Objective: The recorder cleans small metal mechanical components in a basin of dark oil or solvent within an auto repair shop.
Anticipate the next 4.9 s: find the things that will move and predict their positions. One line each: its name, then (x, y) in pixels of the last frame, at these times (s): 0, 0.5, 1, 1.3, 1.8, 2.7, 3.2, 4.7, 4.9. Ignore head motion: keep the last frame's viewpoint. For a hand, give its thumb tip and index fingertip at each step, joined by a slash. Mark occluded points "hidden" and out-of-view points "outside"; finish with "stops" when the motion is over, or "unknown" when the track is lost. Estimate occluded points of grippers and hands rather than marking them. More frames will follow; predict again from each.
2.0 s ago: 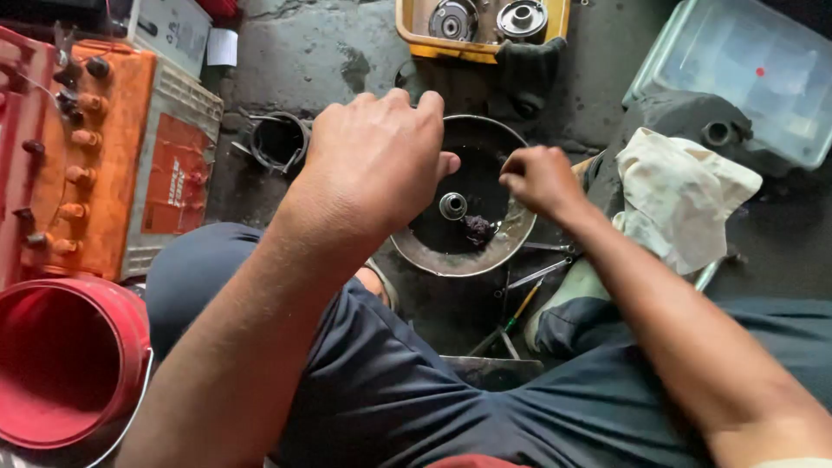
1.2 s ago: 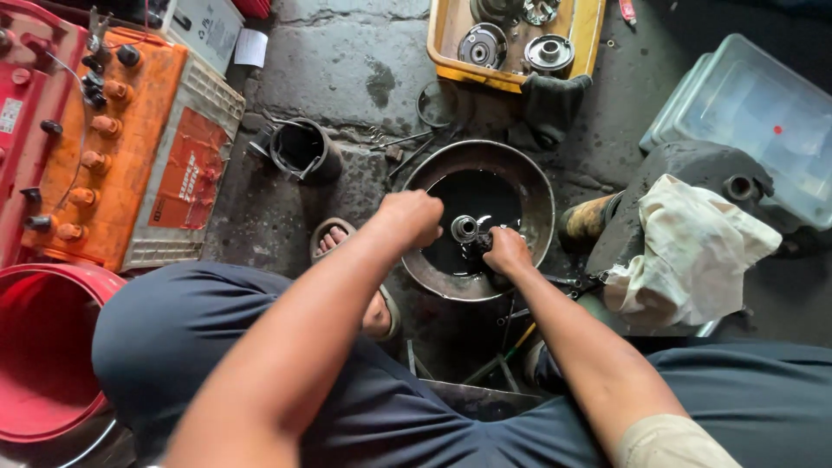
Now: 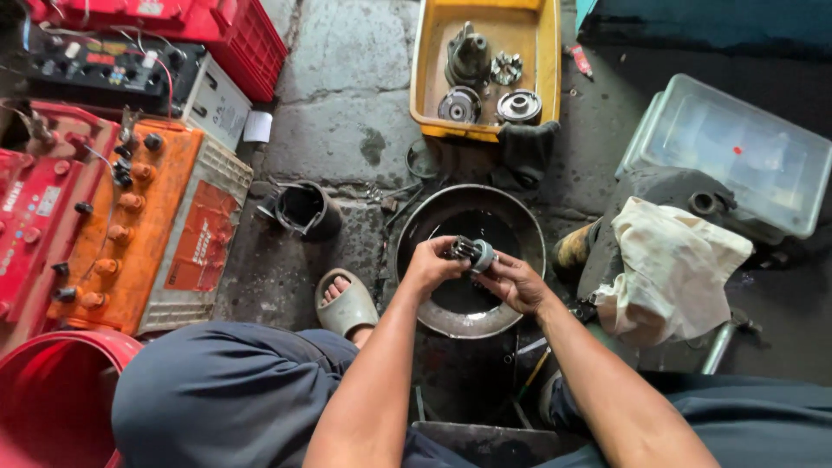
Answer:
metal starter pinion gear: (472, 254) (483, 243) (485, 253) (475, 275) (469, 260) (471, 84) (472, 100) (473, 107) (473, 107)
left hand: (469, 264)/(468, 243) (482, 248)/(476, 227) (481, 261)/(478, 235) (467, 289)/(460, 263) (472, 275)/(473, 256) (469, 214)/(475, 219) (477, 219)/(481, 224) (457, 286)/(452, 279) (453, 297)/(448, 290)
right hand: (495, 261)/(481, 249) (492, 256)/(474, 247) (489, 268)/(485, 263) (470, 294)/(457, 261) (462, 283)/(470, 239) (472, 107)/(482, 84) (484, 116)/(475, 104) (466, 284)/(464, 281) (467, 286)/(467, 278)

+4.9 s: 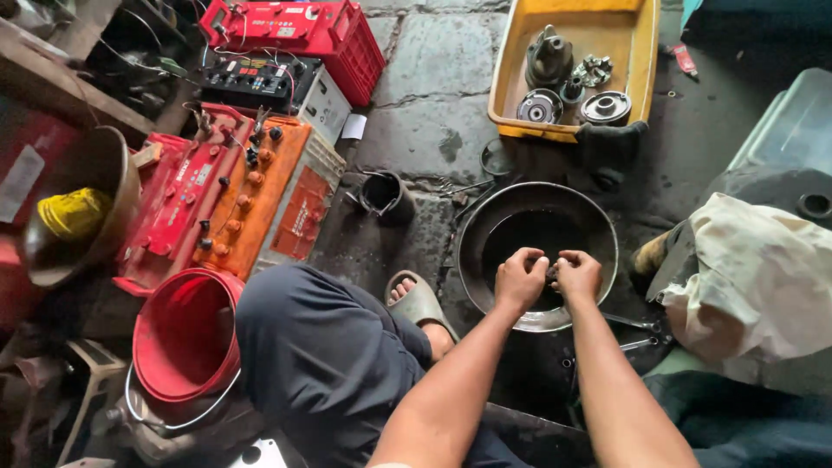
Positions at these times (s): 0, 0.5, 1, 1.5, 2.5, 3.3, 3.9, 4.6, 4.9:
long thin metal bolt: (472, 186) (472, 186) (472, 186) (472, 186) (472, 186) (472, 186) (472, 186) (500, 165) (490, 163)
left hand: (543, 259)/(538, 254) (467, 212)/(463, 200) (424, 218)/(406, 177) (419, 217)/(403, 163) (434, 240)/(421, 233) (520, 250)/(523, 251) (485, 184)/(483, 181) (485, 173)/(491, 163) (482, 148)/(480, 141)
right hand: (558, 259)/(558, 253) (547, 253)/(547, 244) (547, 249)/(548, 242) (544, 249)/(546, 244) (570, 247)/(569, 245) (565, 261)/(566, 250) (560, 262)/(562, 259) (554, 273)/(554, 255) (554, 263)/(551, 257)

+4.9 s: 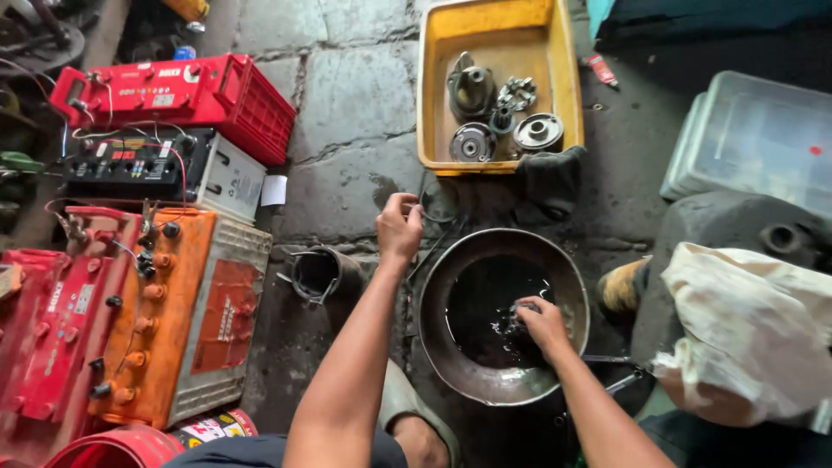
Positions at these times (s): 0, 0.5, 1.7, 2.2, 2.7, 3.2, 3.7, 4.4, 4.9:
small dark oily rag: (523, 313) (512, 326) (514, 341) (532, 314) (507, 319) (513, 337) (532, 321) (516, 306) (516, 321)
long thin metal bolt: (430, 217) (486, 294) (506, 339) (527, 351) (510, 327) (525, 359) (530, 319) (521, 302) (507, 316)
left hand: (418, 206)/(414, 198) (493, 295)/(491, 286) (503, 345)/(501, 346) (516, 361)/(517, 366) (502, 351)/(496, 347) (513, 364)/(509, 368) (517, 341)/(519, 341) (512, 328)/(505, 324) (491, 299)/(478, 298)
right hand: (519, 311)/(515, 303) (515, 326)/(513, 320) (502, 322)/(508, 319) (517, 311)/(526, 307) (487, 319)/(484, 321) (508, 317)/(511, 325) (540, 302)/(519, 305) (509, 291)/(506, 286) (496, 299)/(489, 291)

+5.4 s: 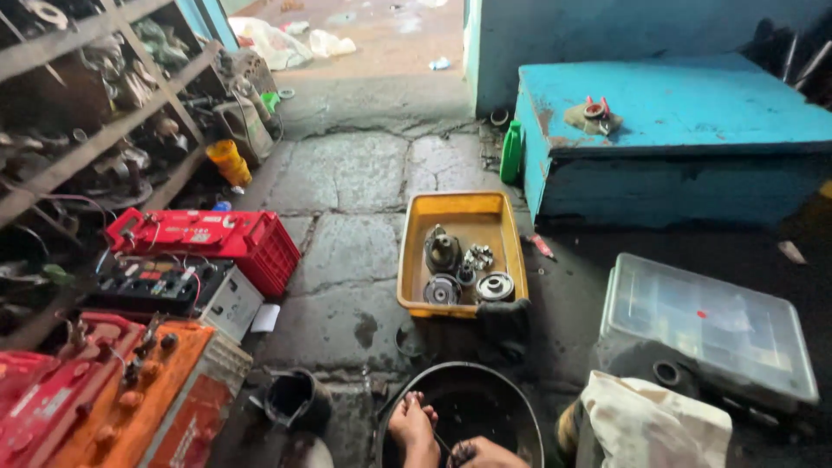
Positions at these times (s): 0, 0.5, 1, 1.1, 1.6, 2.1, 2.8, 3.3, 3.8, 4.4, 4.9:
small dark oily rag: (463, 454) (480, 436) (466, 443) (463, 445) (460, 435) (444, 450) (476, 434) (480, 425) (448, 418) stops
long thin metal bolt: (439, 441) hidden hidden hidden (454, 452) (452, 463) (441, 431) (452, 427) (454, 394) (457, 396) (464, 434)
left hand: (411, 390)/(419, 390) (400, 377)/(406, 377) (428, 403)/(424, 399) (429, 404)/(424, 400) (427, 406)/(424, 410) (435, 417)/(430, 424) (408, 398)/(404, 405) (428, 450)/(428, 467) (447, 422)/(446, 440) (452, 429)/(448, 440) (466, 454)/outside
right hand: (458, 463)/(454, 462) (477, 457)/(479, 430) (461, 462)/(459, 448) (456, 460)/(454, 441) (468, 405)/(452, 416) (441, 421)/(434, 443) (462, 429)/(467, 431) (494, 405)/(483, 415) (454, 394)/(448, 396) (446, 396)/(440, 404) (447, 397)/(443, 411)

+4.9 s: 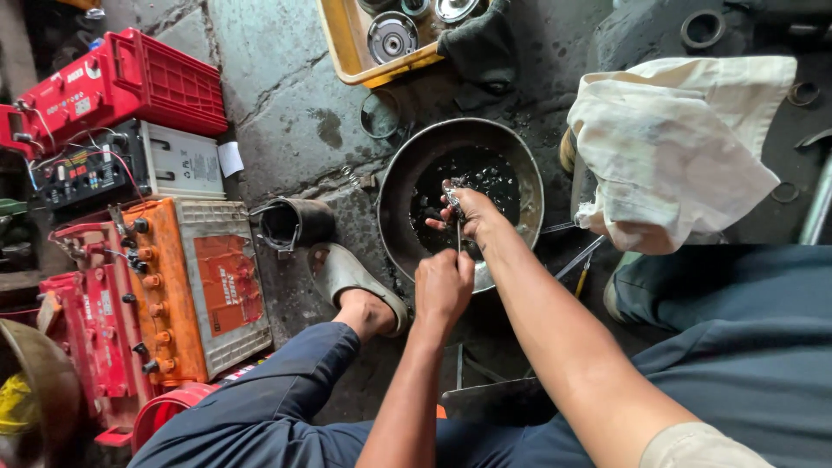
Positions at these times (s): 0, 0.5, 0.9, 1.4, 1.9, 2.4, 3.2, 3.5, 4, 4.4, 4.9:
small dark oily rag: (454, 203) (428, 214) (447, 203) (465, 205) (426, 215) (435, 229) (479, 187) (478, 210) (451, 221) (432, 225) (455, 215)
long thin metal bolt: (459, 229) (432, 194) (455, 232) (438, 232) (418, 197) (435, 219) (430, 260) (428, 247) (425, 227) (430, 207) (442, 252)
left hand: (464, 250)/(459, 266) (432, 224)/(430, 228) (462, 256)/(455, 270) (438, 262)/(434, 278) (423, 230)/(421, 242) (445, 248)/(437, 260) (422, 286)/(415, 300) (425, 280)/(419, 271) (408, 257)/(416, 247) (435, 241)/(435, 248) (447, 283)/(449, 290)
right hand: (446, 181)/(446, 197) (416, 201)/(425, 223) (441, 182)/(438, 188) (475, 179)/(459, 195) (427, 189)/(414, 207) (420, 207)/(425, 214) (467, 194)/(485, 175) (472, 236)/(467, 212) (445, 197)/(450, 201) (419, 219)/(421, 224) (448, 191)/(447, 195)

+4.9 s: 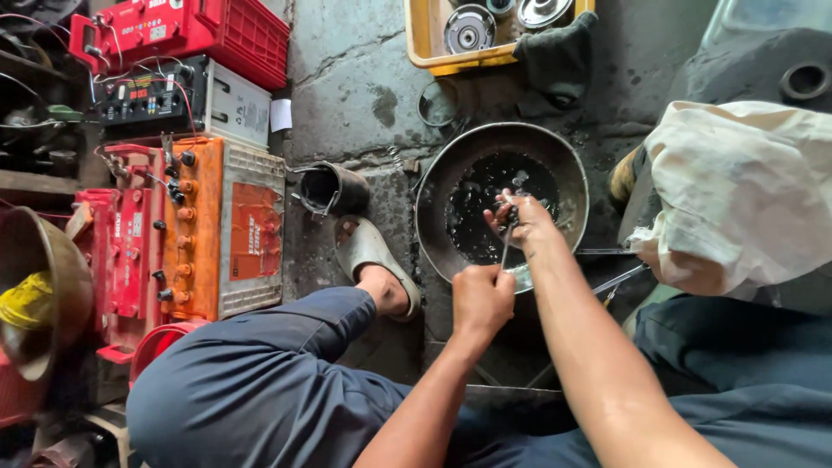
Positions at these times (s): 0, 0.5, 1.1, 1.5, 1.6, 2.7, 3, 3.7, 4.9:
small dark oily rag: (508, 214) (528, 195) (486, 243) (482, 244) (487, 242) (506, 225) (507, 229) (518, 231) (508, 229)
long thin metal bolt: (507, 241) (483, 250) (458, 244) (464, 235) (459, 235) (474, 203) (476, 206) (479, 209) (508, 283)
left hand: (507, 270)/(506, 279) (470, 268)/(478, 281) (462, 223)/(464, 216) (465, 229)/(464, 228) (462, 228)/(461, 228) (467, 227)/(476, 218) (471, 231)/(477, 222) (473, 230)/(483, 229) (509, 272)/(520, 276)
right hand: (505, 191)/(504, 194) (517, 175)/(515, 188) (473, 253)/(475, 244) (471, 260)/(463, 256) (474, 258)/(466, 251) (503, 192)/(488, 204) (500, 199)/(485, 193) (498, 250)/(496, 235) (499, 200)/(494, 206)

